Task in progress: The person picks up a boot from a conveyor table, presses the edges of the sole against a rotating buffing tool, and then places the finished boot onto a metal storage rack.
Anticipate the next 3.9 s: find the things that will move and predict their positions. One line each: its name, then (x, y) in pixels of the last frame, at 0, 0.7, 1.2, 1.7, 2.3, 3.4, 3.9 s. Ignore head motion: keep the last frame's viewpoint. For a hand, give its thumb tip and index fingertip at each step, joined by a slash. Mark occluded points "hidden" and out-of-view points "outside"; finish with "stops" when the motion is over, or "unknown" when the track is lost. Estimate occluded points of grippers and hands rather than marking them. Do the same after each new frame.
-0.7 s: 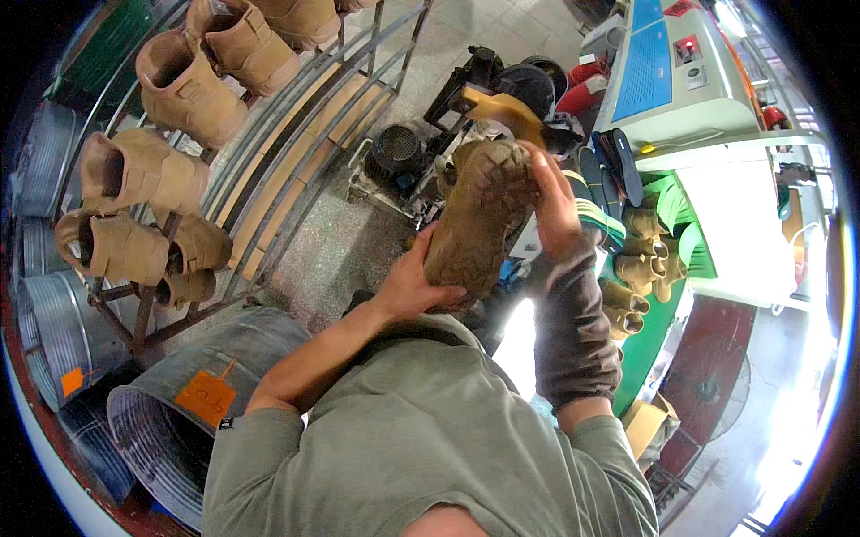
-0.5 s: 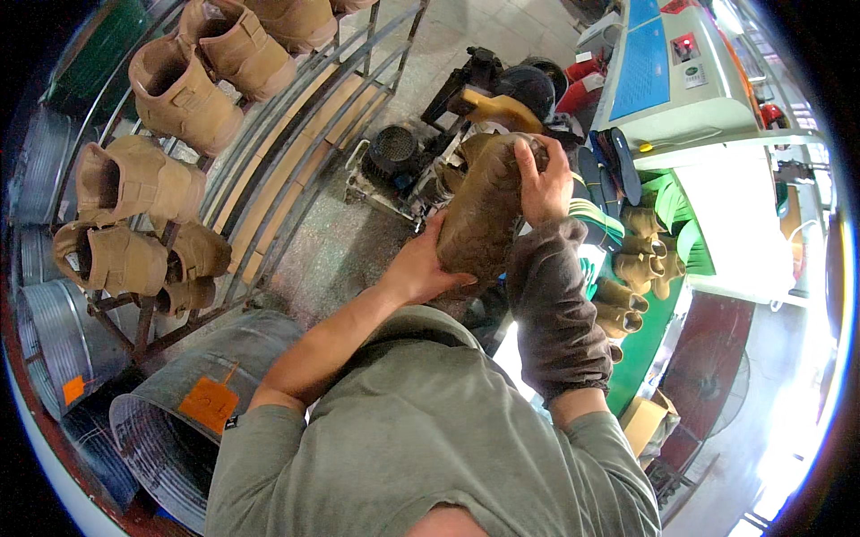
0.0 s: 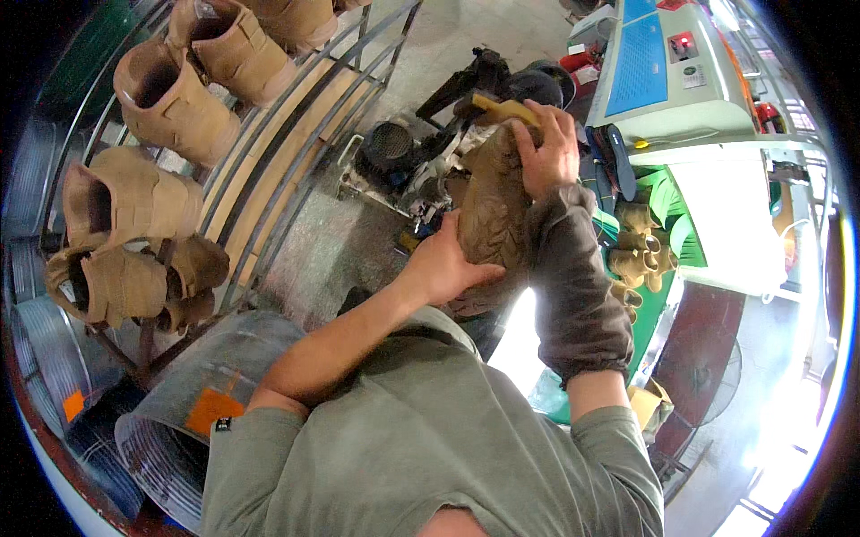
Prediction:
tan suede boot: (494, 208) (487, 224) (494, 243) (483, 236) (476, 246) (521, 324) (579, 349)
left hand: (495, 272)/(456, 212) (470, 277)/(443, 215) (458, 284)/(437, 217) (469, 284)/(445, 215) (473, 279)/(451, 215) (440, 302)/(473, 286) (479, 217)/(491, 220)
right hand: (515, 128)/(528, 106) (503, 150)/(507, 124) (485, 195)/(511, 149) (499, 189)/(523, 156) (502, 160)/(504, 150) (519, 345)/(522, 329) (519, 366)/(533, 362)

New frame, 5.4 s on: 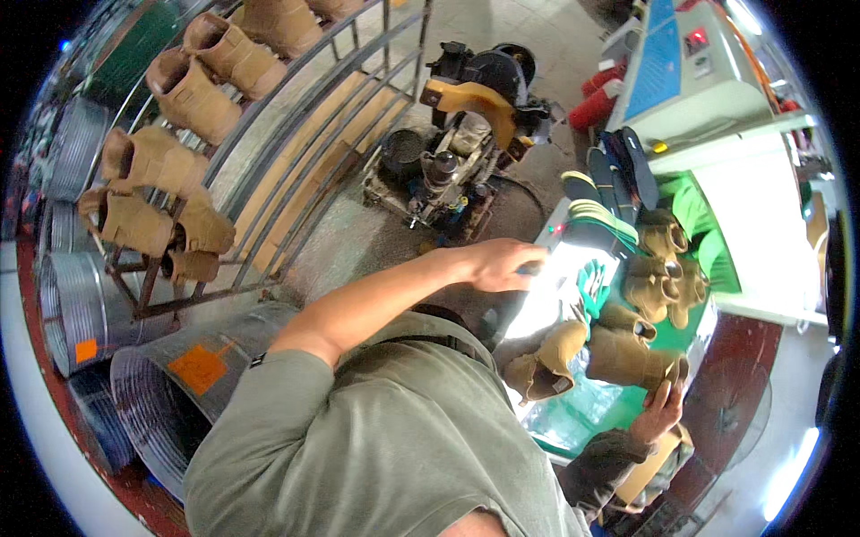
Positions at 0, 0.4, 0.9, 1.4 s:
tan suede boot: (634, 362) (544, 291) (448, 209) (444, 179)
left hand: (536, 285)/(545, 265) (450, 337)/(504, 273) (419, 288)/(410, 220) (434, 240)/(429, 196)
right hand: (669, 381)/(662, 377) (668, 265)/(642, 221) (512, 157)/(499, 151) (465, 88)/(481, 88)

